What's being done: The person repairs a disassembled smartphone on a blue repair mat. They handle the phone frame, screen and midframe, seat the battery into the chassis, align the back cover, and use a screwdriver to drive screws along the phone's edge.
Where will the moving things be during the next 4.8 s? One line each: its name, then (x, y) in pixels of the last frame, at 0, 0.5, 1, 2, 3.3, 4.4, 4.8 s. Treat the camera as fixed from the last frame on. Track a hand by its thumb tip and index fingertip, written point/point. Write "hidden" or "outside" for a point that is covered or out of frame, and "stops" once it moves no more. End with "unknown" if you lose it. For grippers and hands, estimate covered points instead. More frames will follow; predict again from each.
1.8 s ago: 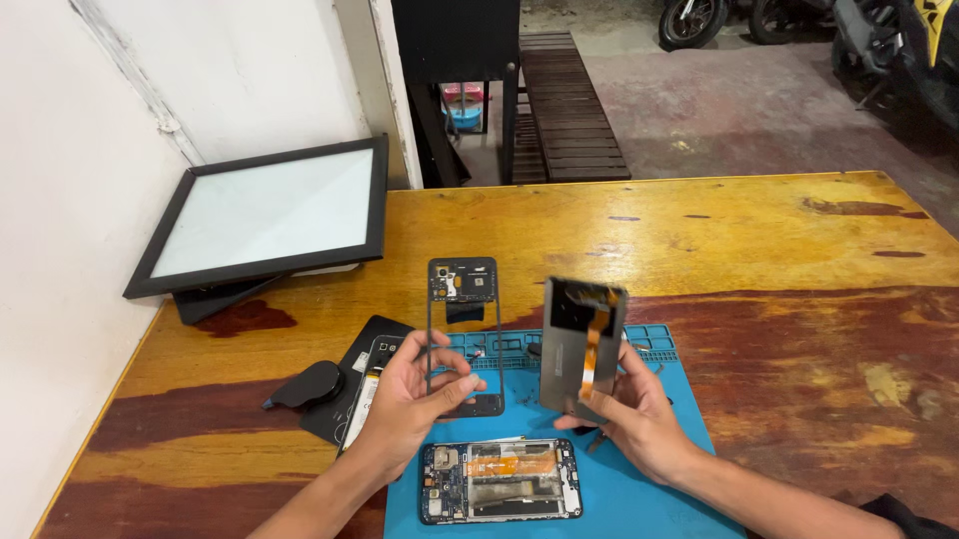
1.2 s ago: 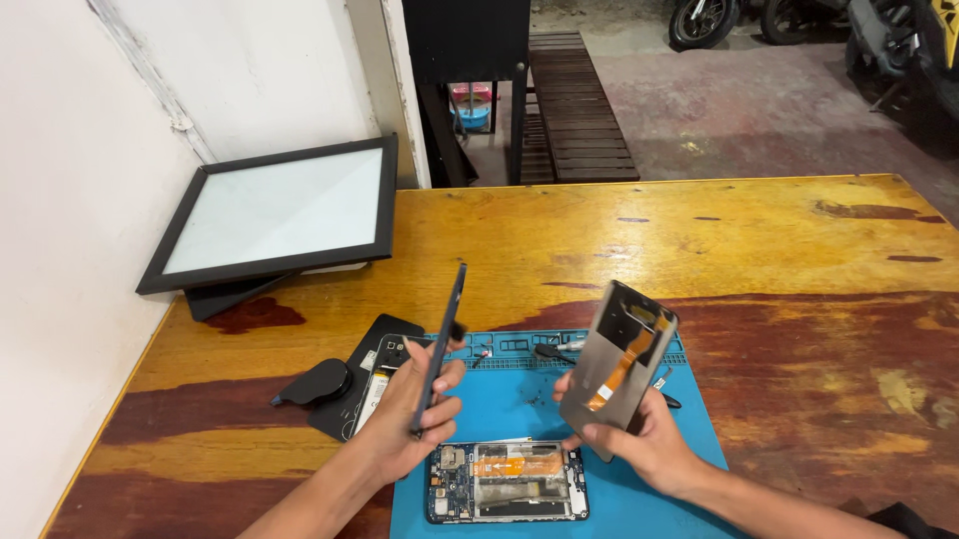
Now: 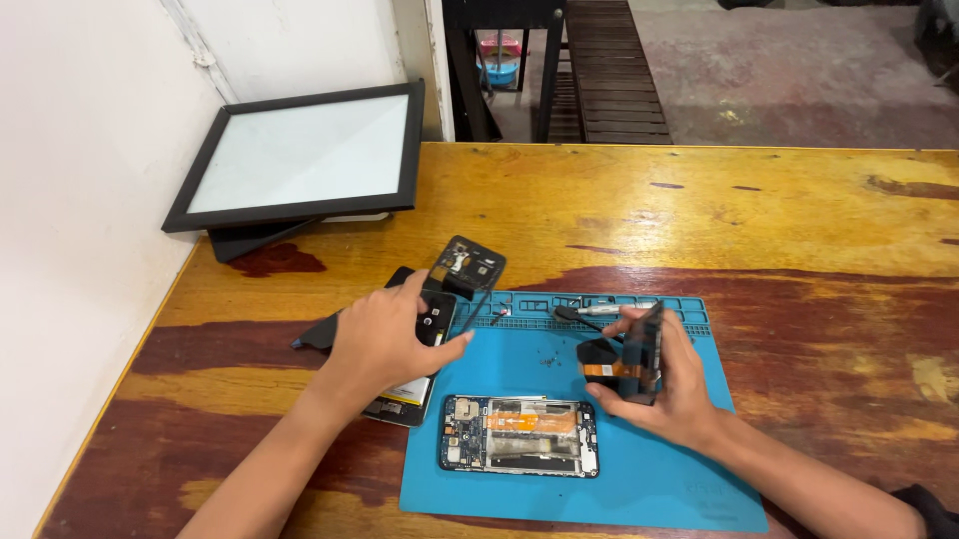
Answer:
black plastic phone back frame: (447, 304) (413, 345) (428, 331) (412, 332) stops
phone screen with orange flex cable: (641, 355) (626, 354) (594, 375) (574, 334) (578, 323) (531, 459) (533, 454)
phone chassis with circuit board: (518, 436) (518, 436) (518, 436) (518, 436) (532, 424) (497, 334) (544, 363)
left hand: (464, 340)/(423, 280) (433, 389)/(378, 347) (473, 339)/(418, 283) (513, 459)/(486, 360) (530, 473)/(507, 388) (510, 356)/(507, 338) (542, 384)/(535, 365)
right hand: (592, 389)/(625, 310) (586, 386)/(607, 314) (591, 402)/(617, 322) (596, 364)/(605, 363) (608, 344)/(623, 350) (560, 497)/(540, 410) (571, 418)/(562, 360)

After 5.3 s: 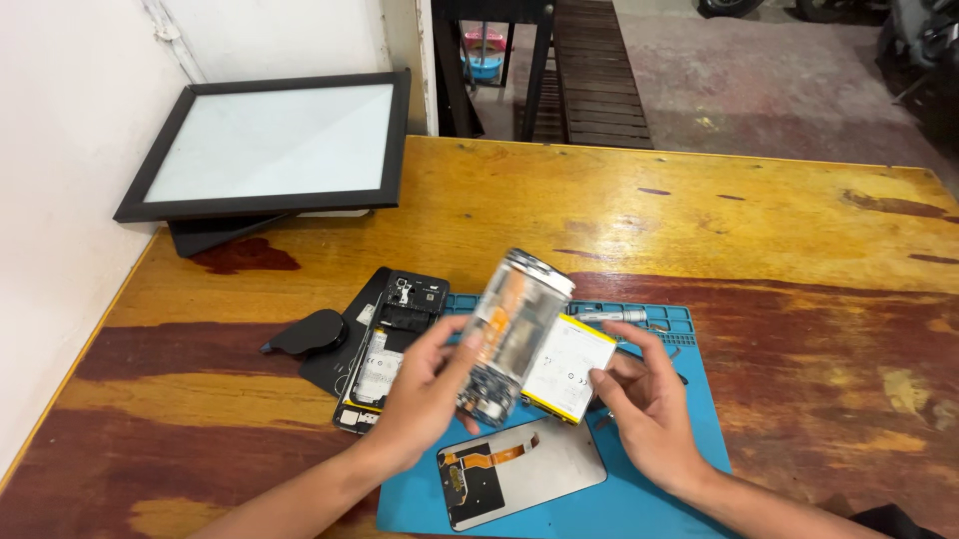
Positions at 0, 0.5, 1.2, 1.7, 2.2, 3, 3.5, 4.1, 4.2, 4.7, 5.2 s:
phone screen with orange flex cable: (521, 472) (521, 472) (521, 472) (521, 472) (521, 475) (552, 465) (565, 458) (636, 426) (632, 424) (622, 421) (599, 404)
phone chassis with circuit board: (512, 338) (488, 310) (459, 293) (473, 310) (466, 328) (450, 337) (463, 353) (468, 364) (472, 367) (490, 386) (488, 404)
white battery with yellow edges: (568, 368) (592, 352) (566, 363) (489, 388) (501, 401) stops
left hand: (476, 338)/(494, 332) (491, 362)/(475, 285) (463, 326)/(435, 256) (481, 373)/(474, 284) (449, 341)/(463, 326) (432, 309)/(415, 358) (444, 316)/(448, 324) (450, 332)/(458, 337) (452, 336)/(462, 334) (504, 391)/(488, 332) (497, 502)/(515, 429)
right hand: (598, 376)/(604, 329) (622, 361)/(631, 327) (587, 372)/(591, 339) (533, 494)/(503, 412) (537, 520)/(509, 420) (565, 474)/(548, 414) (610, 462)/(575, 399) (650, 433)/(647, 394) (635, 455)/(625, 372) (637, 467)/(628, 370) (597, 463)/(607, 321)

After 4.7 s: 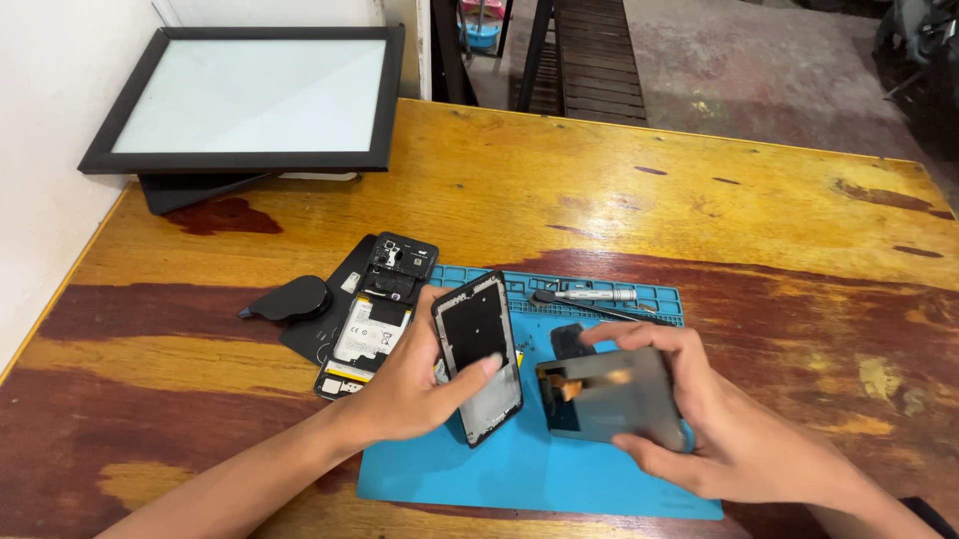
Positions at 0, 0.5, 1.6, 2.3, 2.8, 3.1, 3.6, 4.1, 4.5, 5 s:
phone screen with orange flex cable: (611, 397) (588, 379) (559, 404) hidden hidden hidden hidden hidden hidden hidden
phone chassis with circuit board: (478, 358) (476, 375) (499, 378) (550, 399) (553, 396) (551, 391) (534, 368) (527, 351) stops
left hand: (492, 364)/(478, 303) (481, 473)/(501, 402) (507, 498)/(517, 320) (526, 492)/(499, 382) (539, 494)/(529, 354) (544, 494)/(528, 351) (516, 383)/(519, 339) (496, 358)/(479, 289) (508, 387)/(515, 345) (513, 383)/(521, 333)
right hand: (623, 443)/(621, 346) (583, 438)/(601, 296) (558, 474)/(564, 343) (561, 459)/(591, 340) (564, 468)/(577, 336) (574, 453)/(573, 330) (585, 343)/(550, 328) (543, 398)/(526, 375) stops

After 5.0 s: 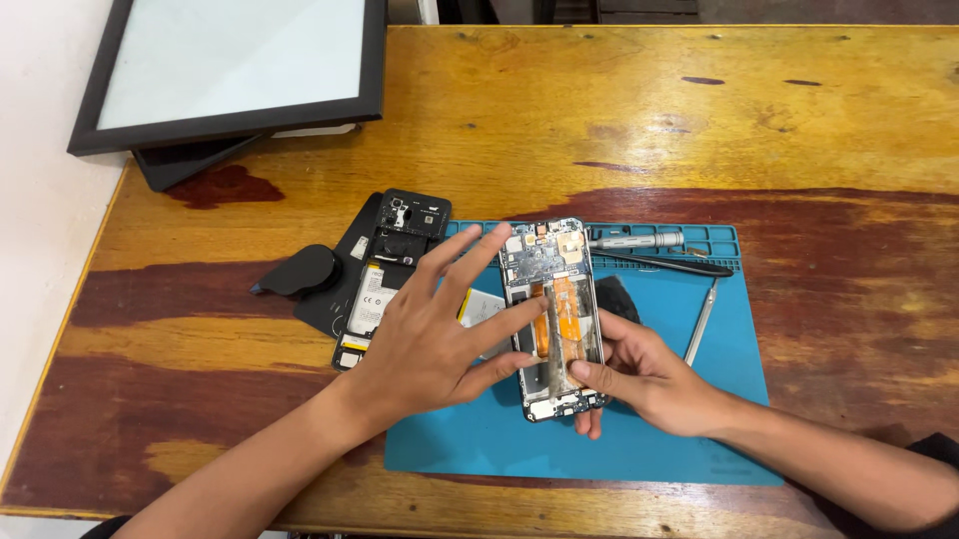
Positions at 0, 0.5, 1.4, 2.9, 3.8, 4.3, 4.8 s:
phone chassis with circuit board: (553, 319) (549, 325) (554, 327) (547, 347) (549, 351) (547, 351) (561, 391)
left hand: (533, 363)/(539, 307) (538, 368)/(533, 298) (536, 387)/(532, 303) (509, 337)/(522, 338) (502, 339)/(507, 338) (496, 344)/(510, 337) (492, 364)/(522, 362)
right hand: (578, 367)/(550, 338) (577, 372)/(545, 334) (577, 376)/(545, 335) (574, 390)/(544, 359) (574, 390)/(546, 366) (577, 386)/(547, 363) (616, 397)/(567, 387)

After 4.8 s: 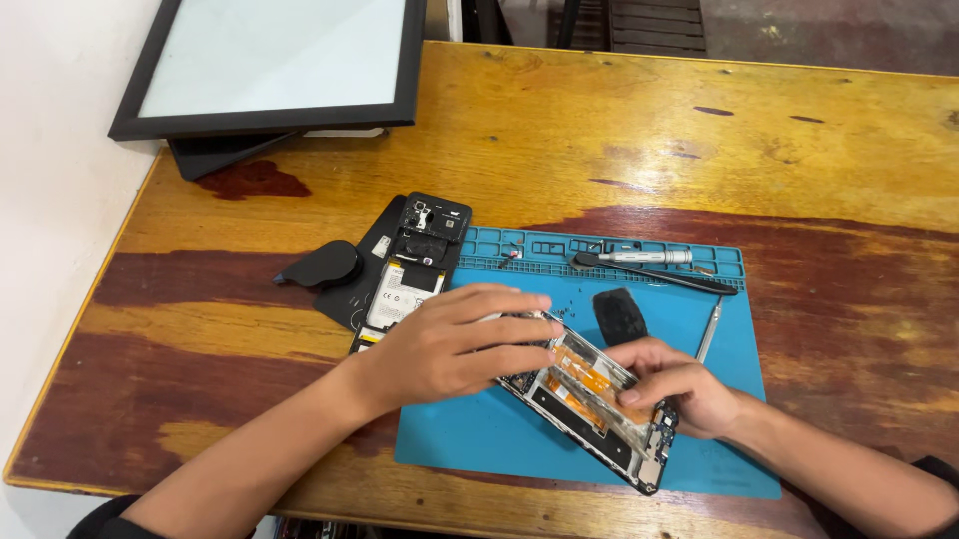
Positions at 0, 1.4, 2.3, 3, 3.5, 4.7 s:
phone chassis with circuit board: (577, 389) (576, 395) (575, 397) (576, 404) (557, 435) (548, 420)
white battery with yellow edges: (533, 323) (533, 323) (533, 323) (533, 323) (533, 323) (513, 339)
left hand: (515, 357)/(548, 353) (544, 401)/(544, 371) (515, 378)/(548, 373) (498, 487)/(529, 362) (510, 459)/(528, 361) (506, 379)/(525, 297)
right hand: (627, 400)/(577, 390) (608, 394)/(560, 362) (611, 395)/(559, 367) (589, 375)/(557, 375) (575, 416)/(548, 387) (569, 481)/(560, 379)

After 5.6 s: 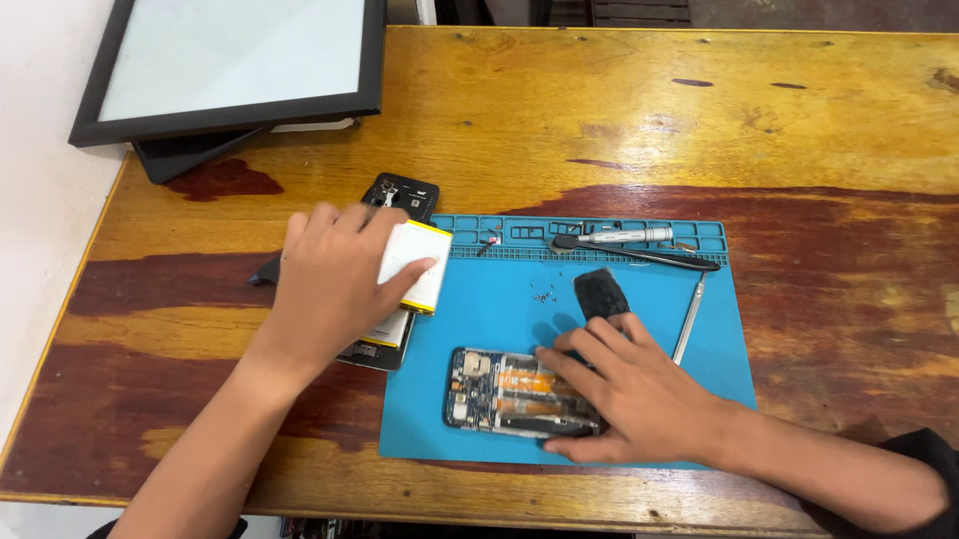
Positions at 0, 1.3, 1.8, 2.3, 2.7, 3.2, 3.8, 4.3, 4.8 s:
phone chassis with circuit board: (529, 395) (532, 356) stops
silver precision screwdriver: (625, 235) (625, 235) (625, 235) (625, 235) (622, 235) (636, 259) (763, 232) hidden hidden
black cleaning brush: (635, 253) (635, 253) (635, 253) (635, 253) (635, 253) (635, 253) (635, 253) (621, 254) (586, 316)
left hand: (428, 261)/(400, 220) (495, 402)/(491, 316) (520, 410)/(521, 325) (508, 395)/(505, 342) (509, 392)/(496, 349) (505, 389)/(478, 351) (503, 381)/(483, 348) (504, 379)/(486, 347) (509, 334)/(516, 303)
right hand: (551, 450)/(545, 351) (609, 399)/(590, 320) (602, 409)/(595, 302) (612, 357)/(622, 297) (656, 246)/(656, 232) (653, 257)/(656, 239) (735, 227)/(754, 230) (630, 268)/(632, 245) (598, 337)/(601, 318)

